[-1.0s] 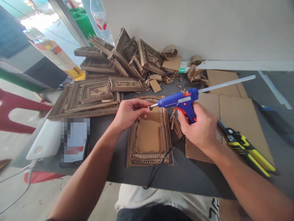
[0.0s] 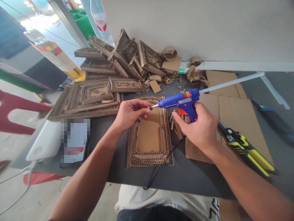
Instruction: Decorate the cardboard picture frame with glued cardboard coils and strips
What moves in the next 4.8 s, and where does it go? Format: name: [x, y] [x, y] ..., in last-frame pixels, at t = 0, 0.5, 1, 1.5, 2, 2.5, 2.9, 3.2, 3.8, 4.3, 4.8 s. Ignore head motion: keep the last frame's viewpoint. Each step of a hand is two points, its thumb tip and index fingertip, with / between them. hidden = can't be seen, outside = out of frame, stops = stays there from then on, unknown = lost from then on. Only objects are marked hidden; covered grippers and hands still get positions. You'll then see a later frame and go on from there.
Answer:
right hand: [175, 113]/[186, 110] [179, 112]/[186, 111] [180, 111]/[185, 110] [180, 112]/[183, 108] [180, 112]/[183, 108] [182, 112]/[184, 109] [182, 111]/[185, 108] [181, 112]/[183, 109] stops

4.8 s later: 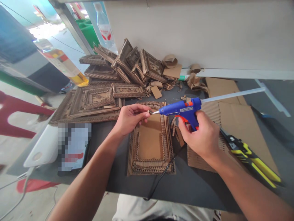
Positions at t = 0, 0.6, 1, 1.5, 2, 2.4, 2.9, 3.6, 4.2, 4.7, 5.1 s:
right hand: [181, 119]/[188, 119] [180, 119]/[187, 118] [179, 119]/[186, 118] [180, 119]/[187, 118] [179, 119]/[187, 118] [179, 119]/[187, 118] [178, 120]/[185, 117] [181, 119]/[184, 117] stops

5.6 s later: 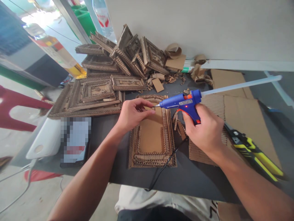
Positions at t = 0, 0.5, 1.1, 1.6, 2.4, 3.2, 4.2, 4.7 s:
blue hot glue gun: [186, 102] [186, 102] [185, 102] [185, 103] [188, 100] [192, 96] [194, 95] [198, 94]
small cardboard coil: [153, 109] [152, 107] [150, 106] [151, 106] [149, 104] [148, 107] [151, 116] [151, 116]
left hand: [155, 112]/[152, 108] [154, 110]/[152, 106] [153, 109]/[149, 104] [154, 109]/[149, 106] [151, 107]/[147, 103] [149, 109]/[148, 107] [150, 116]/[152, 117] [151, 116]/[153, 117]
right hand: [186, 112]/[187, 108] [186, 112]/[188, 108] [185, 113]/[186, 107] [184, 113]/[186, 108] [184, 111]/[188, 108] [187, 108]/[191, 106] [189, 105]/[192, 104] [191, 105]/[194, 104]

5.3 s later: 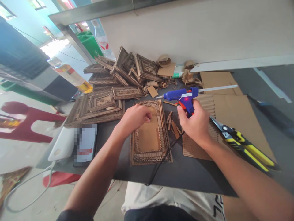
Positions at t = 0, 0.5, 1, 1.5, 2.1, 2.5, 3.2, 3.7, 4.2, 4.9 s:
blue hot glue gun: [185, 97] [183, 97] [183, 97] [184, 97] [183, 97] [184, 97] [184, 94] [206, 106] [208, 99] [212, 92]
left hand: [146, 119]/[150, 120] [146, 119]/[149, 120] [146, 118]/[149, 119] [147, 118]/[149, 119] [147, 119]/[149, 118] [145, 117]/[148, 116] [136, 105]/[137, 104] [144, 105]/[143, 108] [167, 119]/[166, 119] [175, 124]/[174, 126]
right hand: [178, 107]/[184, 107] [177, 108]/[182, 108] [177, 108]/[183, 107] [177, 108]/[183, 107] [177, 108]/[182, 107] [177, 108]/[183, 108] [172, 107]/[183, 107] [192, 117]/[202, 117] [195, 109]/[204, 111] [197, 103]/[206, 103]

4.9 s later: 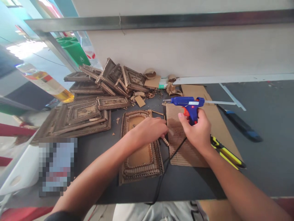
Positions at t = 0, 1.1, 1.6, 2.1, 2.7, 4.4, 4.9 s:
blue hot glue gun: [191, 104] [183, 107] [184, 106] [186, 106] [187, 104] [192, 103] [191, 103]
left hand: [162, 133]/[161, 136] [163, 132]/[162, 136] [168, 139]/[164, 138] [161, 133]/[161, 133] [154, 118]/[155, 120] unknown
right hand: [179, 114]/[187, 114] [173, 119]/[181, 116] [175, 118]/[183, 116] [175, 118]/[182, 119] [178, 116]/[185, 120] [178, 114]/[185, 119] [177, 115]/[183, 118]

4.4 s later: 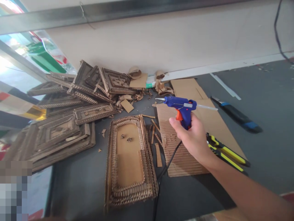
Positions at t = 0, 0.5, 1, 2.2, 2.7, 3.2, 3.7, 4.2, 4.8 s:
blue hot glue gun: [183, 107] [181, 107] [175, 110] [165, 120] [162, 122] [162, 122] [161, 123] [159, 122] [150, 129]
short flat cardboard strip: [158, 155] [158, 155] hidden [167, 162] [128, 115] [120, 124] [120, 158] [125, 157] [125, 157]
right hand: [170, 119]/[179, 123] [169, 120]/[177, 122] [167, 122]/[174, 122] [174, 126]/[178, 118] unknown

